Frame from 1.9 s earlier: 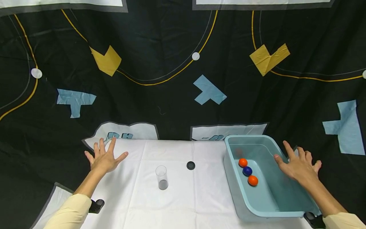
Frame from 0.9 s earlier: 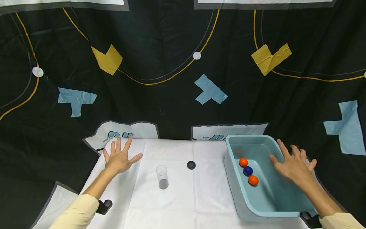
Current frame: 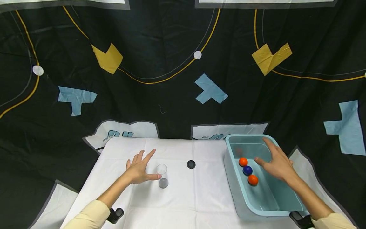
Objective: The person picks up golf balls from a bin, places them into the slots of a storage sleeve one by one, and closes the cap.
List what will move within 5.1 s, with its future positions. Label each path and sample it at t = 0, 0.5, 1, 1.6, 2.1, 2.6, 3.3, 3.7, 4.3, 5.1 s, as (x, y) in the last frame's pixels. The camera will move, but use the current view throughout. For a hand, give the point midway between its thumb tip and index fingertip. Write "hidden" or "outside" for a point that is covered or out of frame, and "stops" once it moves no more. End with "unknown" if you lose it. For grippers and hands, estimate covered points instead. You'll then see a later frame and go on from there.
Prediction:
clear plastic ball sleeve: (162, 176) (162, 176) (163, 176) (162, 166) (161, 163) (163, 164) stops
left hand: (158, 163) (162, 173) (165, 178) (165, 168) (163, 163) (167, 163) stops
right hand: (260, 148) (251, 153) (249, 154) (252, 152) (256, 152) (258, 155) (257, 167) (257, 171) (255, 174) (253, 176)

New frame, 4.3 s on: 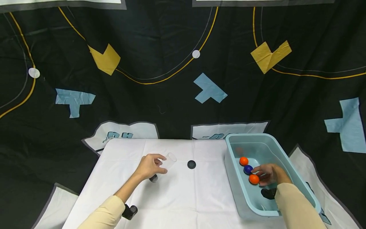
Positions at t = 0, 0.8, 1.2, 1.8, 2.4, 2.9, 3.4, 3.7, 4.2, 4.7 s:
clear plastic ball sleeve: (162, 167) (163, 167) (164, 167) (169, 166) (173, 165) (179, 165) (180, 163) stops
orange golf ball: (254, 179) (254, 179) (255, 172) (248, 151) (231, 146) (212, 144) (201, 149) (197, 152) (194, 153) (193, 153)
left hand: (168, 166) (168, 165) (170, 166) (174, 165) (178, 164) (184, 164) (186, 162) stops
right hand: (256, 173) (254, 175) (254, 169) (245, 148) (229, 142) (211, 141) (200, 146) (196, 148) (194, 150) (193, 151)

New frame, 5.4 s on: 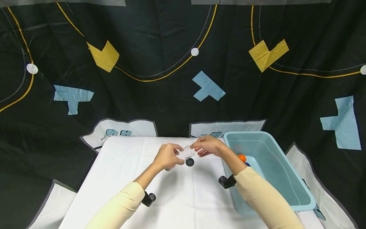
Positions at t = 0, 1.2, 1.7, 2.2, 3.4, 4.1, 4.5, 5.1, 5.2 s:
clear plastic ball sleeve: (179, 158) (174, 158) (172, 159) stops
left hand: (184, 157) (178, 156) (177, 157) stops
right hand: (194, 148) (242, 142) (248, 153) (250, 159) (250, 163) (249, 164) (249, 164) (250, 158) (250, 156)

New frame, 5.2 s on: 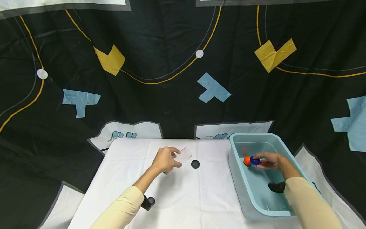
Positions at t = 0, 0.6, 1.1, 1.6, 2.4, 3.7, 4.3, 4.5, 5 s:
clear plastic ball sleeve: (176, 161) (179, 162) (182, 164) (185, 165) (187, 164) (184, 164) stops
orange golf ball: (170, 169) (173, 170) (175, 173) (178, 173) (181, 173) (178, 172) stops
blue golf ball: (255, 160) (254, 148) (241, 143) (220, 146) (201, 156) (185, 163) stops
left hand: (181, 159) (183, 160) (186, 163) (190, 163) (193, 164) (189, 163) stops
right hand: (257, 158) (254, 146) (240, 139) (220, 142) (201, 154) (209, 146) (241, 136) (248, 142) (253, 152)

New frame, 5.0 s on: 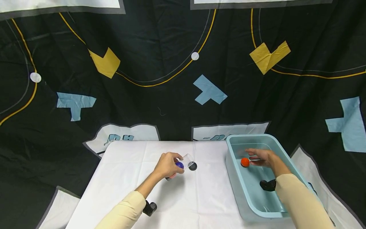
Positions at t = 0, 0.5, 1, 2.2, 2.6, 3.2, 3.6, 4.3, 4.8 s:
orange golf ball: (245, 162) (245, 162) (245, 162) (243, 162) (243, 156) (246, 146) (235, 143) (206, 153) (197, 158)
right hand: (250, 153) (250, 160) (249, 161) (246, 161) (245, 157) (247, 144) (235, 141) (207, 151) (198, 156)

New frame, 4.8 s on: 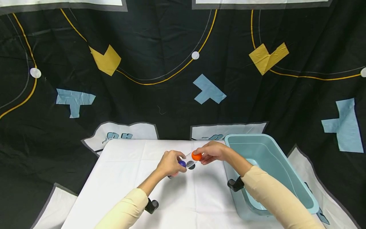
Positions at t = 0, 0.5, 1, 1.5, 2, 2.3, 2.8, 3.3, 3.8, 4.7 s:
clear plastic ball sleeve: (181, 165) (182, 166) (181, 165) (174, 166) (168, 167) (169, 167) (170, 167) (170, 168) (171, 169) (173, 170)
orange golf ball: (174, 173) (175, 173) (174, 173) (168, 174) (163, 175) (164, 175) (164, 175) (164, 176) (165, 177) (168, 178)
blue golf ball: (182, 164) (183, 164) (182, 164) (174, 165) (169, 166) (170, 166) (170, 166) (171, 166) (171, 167) (173, 169)
orange golf ball: (197, 156) (195, 158) (189, 160) (181, 160) (176, 161) (177, 161) (177, 161) (177, 162) (178, 162) (179, 164)
left hand: (187, 164) (188, 165) (187, 165) (179, 165) (174, 166) (175, 167) (175, 166) (176, 167) (176, 167) (177, 170)
right hand: (197, 155) (195, 158) (196, 156) (194, 151) (192, 157) (192, 160) (192, 164) (192, 165) (192, 167) (195, 168)

